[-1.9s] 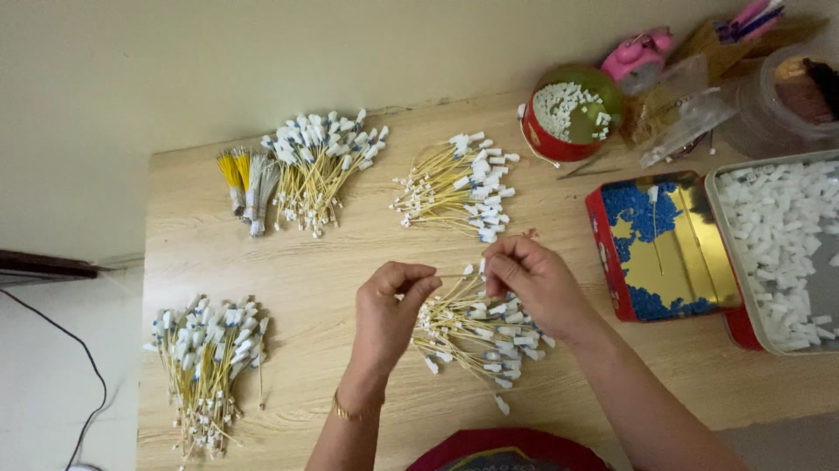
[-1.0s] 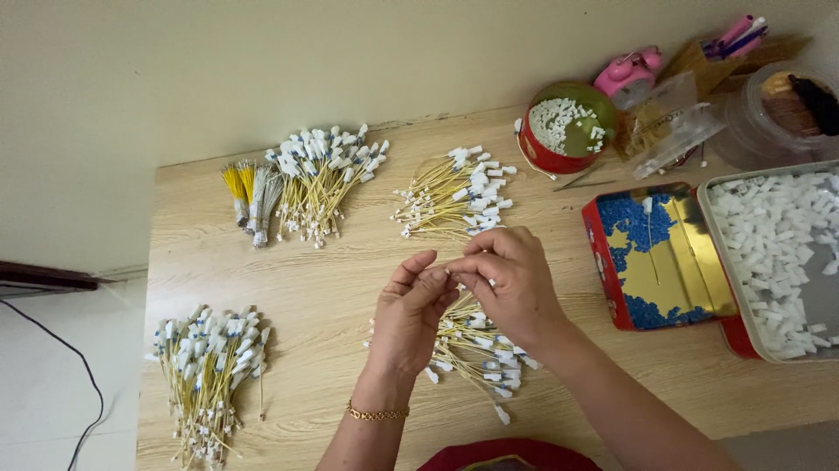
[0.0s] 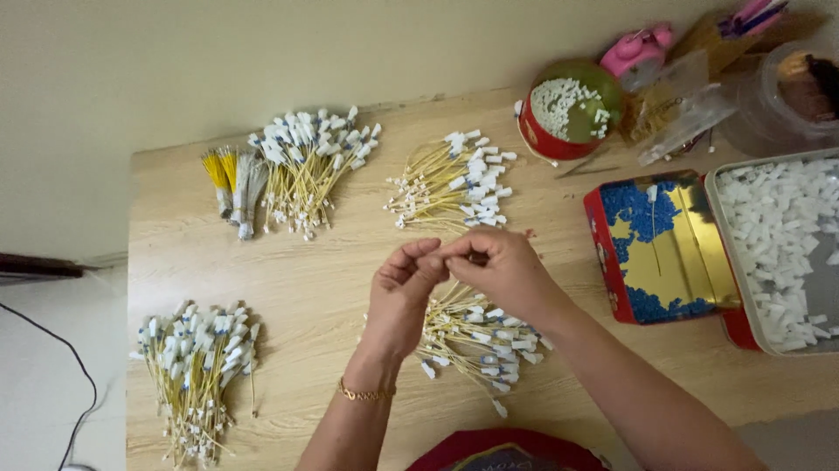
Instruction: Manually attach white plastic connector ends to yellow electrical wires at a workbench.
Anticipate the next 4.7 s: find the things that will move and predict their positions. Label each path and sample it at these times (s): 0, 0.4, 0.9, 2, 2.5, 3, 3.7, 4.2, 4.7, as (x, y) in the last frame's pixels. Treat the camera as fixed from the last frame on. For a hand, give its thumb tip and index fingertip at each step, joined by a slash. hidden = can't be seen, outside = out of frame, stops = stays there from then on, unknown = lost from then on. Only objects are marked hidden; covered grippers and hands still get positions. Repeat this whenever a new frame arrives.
yellow wire with white connector: (447, 259) (447, 218) hidden hidden hidden hidden hidden hidden hidden
yellow wire with white connector: hidden hidden hidden (442, 273) (460, 269) (444, 276) (444, 275) (451, 272) (448, 258)
left hand: (441, 260)/(436, 243) (405, 222)/(401, 211) (413, 345)/(409, 336) (412, 289)/(409, 279) (423, 275)/(424, 269) (421, 270)/(422, 269) (438, 274)/(428, 253) (443, 268)/(433, 238) (441, 262)/(433, 230)
right hand: (452, 267)/(444, 261) (500, 219)/(488, 201) (568, 277)/(561, 264) (529, 259)/(527, 252) (502, 256)/(507, 253) (451, 282)/(444, 268) (448, 276)/(444, 278) (454, 274)/(449, 270) (453, 266)/(444, 263)

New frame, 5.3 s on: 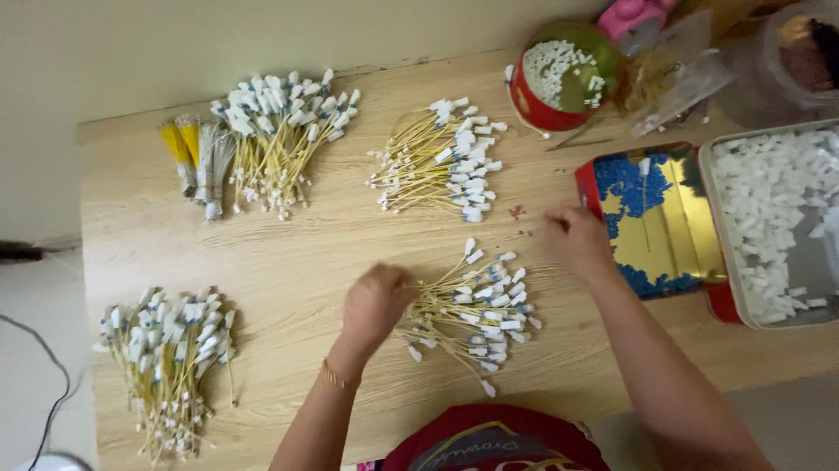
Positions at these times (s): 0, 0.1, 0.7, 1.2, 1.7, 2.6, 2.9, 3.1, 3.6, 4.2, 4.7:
yellow wire with white connector: hidden hidden hidden (438, 272) (445, 261) (428, 254) (429, 264) (428, 263) (433, 257) (433, 190) hidden
left hand: (413, 288)/(408, 275) (412, 301)/(406, 287) (414, 303)/(410, 286) (413, 288)/(414, 280) (410, 271)/(406, 258) (420, 260)/(419, 247) (421, 265)/(410, 243) (420, 267)/(409, 244) (419, 262)/(408, 232) (402, 197)/(396, 188) (413, 299)/(408, 287)
right hand: (546, 227)/(544, 217) (537, 238)/(533, 227) (518, 243)/(522, 234) (509, 227)/(517, 228) (508, 232)/(506, 225) (435, 256)/(432, 256) (430, 265)/(428, 265) (430, 265)/(430, 265) (434, 267)/(430, 263) (540, 211)/(537, 203) (508, 228)/(514, 227)

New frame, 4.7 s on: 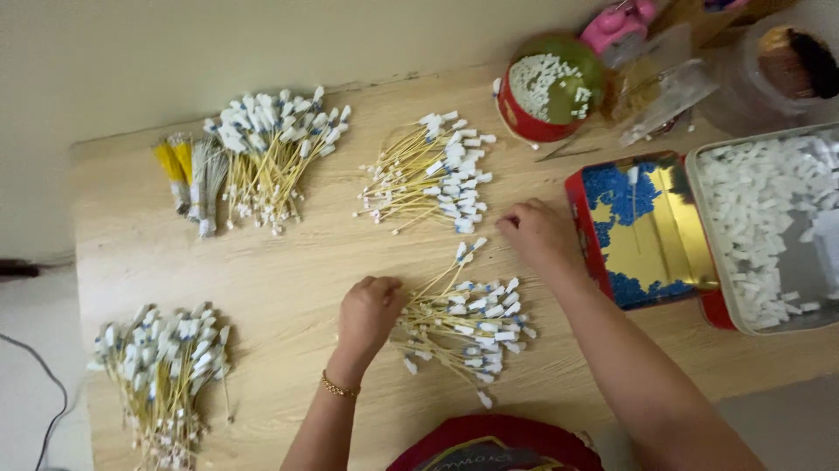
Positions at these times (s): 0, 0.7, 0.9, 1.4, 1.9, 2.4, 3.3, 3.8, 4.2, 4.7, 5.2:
yellow wire with white connector: hidden hidden (432, 284) (410, 261) (418, 268) (415, 262) (419, 203) hidden hidden hidden hidden
left hand: (406, 297)/(401, 285) (408, 306)/(403, 299) (401, 293)/(401, 286) (400, 266)/(396, 254) (412, 269)/(403, 254) (415, 268)/(398, 246) (387, 216)/(373, 201) (414, 300)/(406, 282) (406, 288)/(402, 284) (405, 276)/(404, 270) (408, 269)/(409, 256)
right hand: (499, 224)/(506, 222) (516, 243)/(516, 236) (485, 258)/(484, 246) (417, 272)/(415, 269) (420, 273)/(417, 271) (418, 263)/(414, 261) (517, 188)/(512, 180) (519, 226)/(521, 220) (522, 221)/(528, 217) (473, 256)/(465, 245) (438, 282)/(435, 268)

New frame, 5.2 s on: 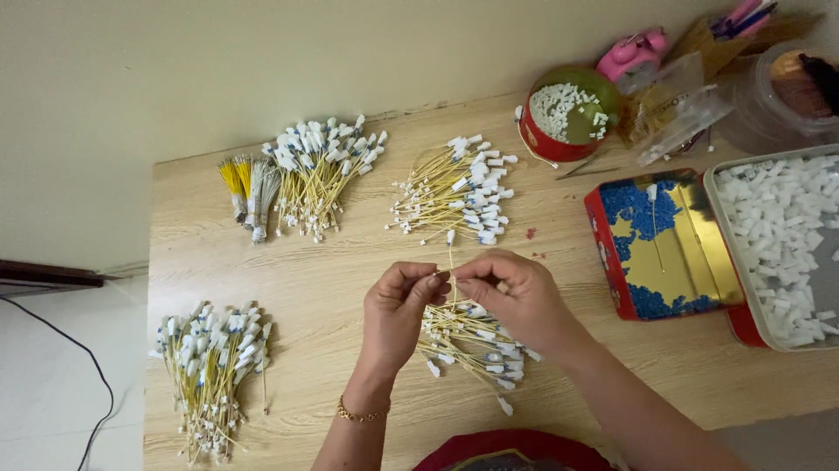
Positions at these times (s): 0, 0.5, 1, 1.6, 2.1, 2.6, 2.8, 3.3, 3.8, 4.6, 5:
left hand: (432, 278)/(433, 266) (432, 278)/(437, 265) (440, 281)/(435, 256) (441, 271)/(436, 249) (439, 271)/(433, 249) (443, 272)/(440, 252) (438, 271)/(432, 245) (438, 273)/(433, 246) (435, 272)/(432, 245) (440, 270)/(437, 244) (440, 274)/(438, 247)

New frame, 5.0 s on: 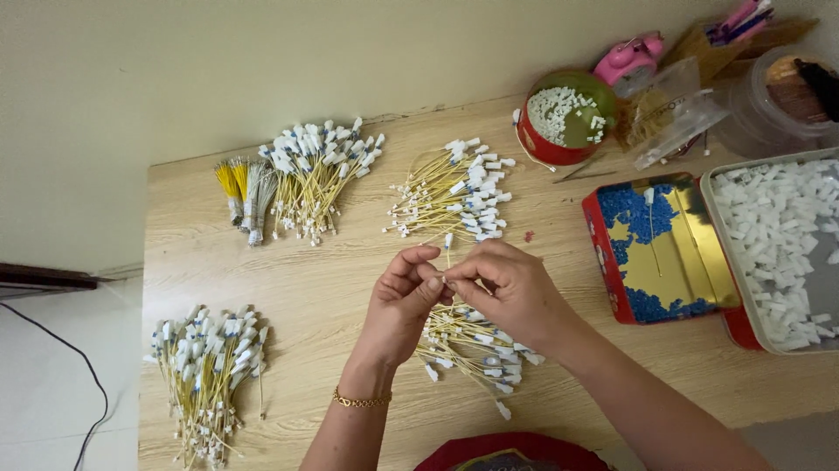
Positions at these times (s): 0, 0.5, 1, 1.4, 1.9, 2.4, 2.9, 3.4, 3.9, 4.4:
yellow wire with white connector: (444, 277) (442, 279) (442, 270) (449, 223) hidden hidden hidden hidden hidden hidden
left hand: (438, 277)/(436, 250) (439, 283)/(437, 251) (442, 280)/(442, 248) (414, 227)/(413, 216) (442, 310)/(436, 299) (462, 322)/(456, 317) (453, 314)/(448, 307) (460, 314)/(452, 306) (425, 305)/(432, 299) (435, 325)/(435, 318)
right hand: (455, 285)/(449, 282) (455, 288)/(445, 283) (449, 283)/(442, 280) (557, 228)/(557, 219) (536, 267)/(538, 259) (551, 257)/(550, 254) (562, 249)/(555, 241) (528, 248)/(536, 249) (541, 247)/(549, 248) (530, 272)/(528, 263)

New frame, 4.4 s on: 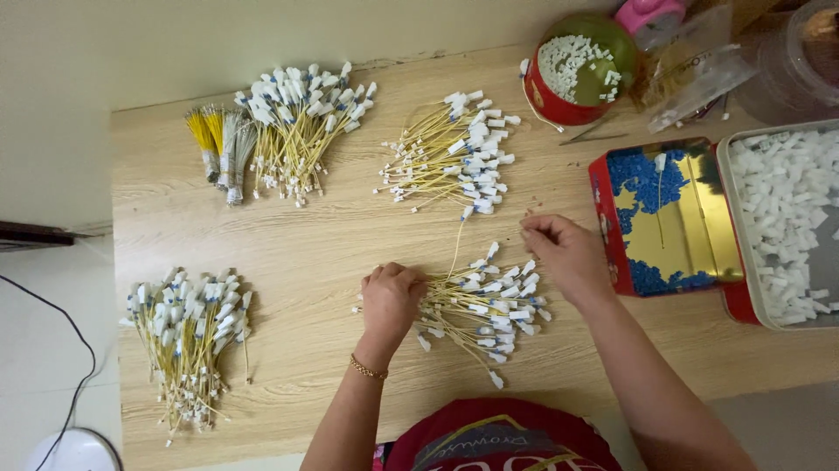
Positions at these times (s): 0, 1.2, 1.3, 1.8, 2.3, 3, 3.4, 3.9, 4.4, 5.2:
yellow wire with white connector: hidden (444, 250) (446, 250) (448, 249) (445, 252) (448, 249) (437, 191) hidden hidden hidden
yellow wire with white connector: (458, 245) (458, 245) (458, 245) (458, 245) (458, 245) (458, 245) (458, 245) (458, 245) (497, 252) (442, 235)
left hand: (424, 290)/(425, 283) (440, 255)/(437, 235) (441, 255)/(441, 238) (436, 249)/(434, 236) (433, 252)/(421, 233) (439, 253)/(430, 224) (404, 196)/(396, 183) (448, 295)/(432, 295) (443, 273)/(440, 271) (427, 248)/(425, 236)
right hand: (526, 237)/(524, 228) (450, 250)/(444, 252) (452, 250)/(447, 251) (452, 248)/(448, 250) (450, 254)/(448, 254) (449, 259)/(448, 255) (489, 188)/(478, 175) (563, 251)/(558, 235) (532, 228)/(534, 221) (491, 235)/(495, 227)

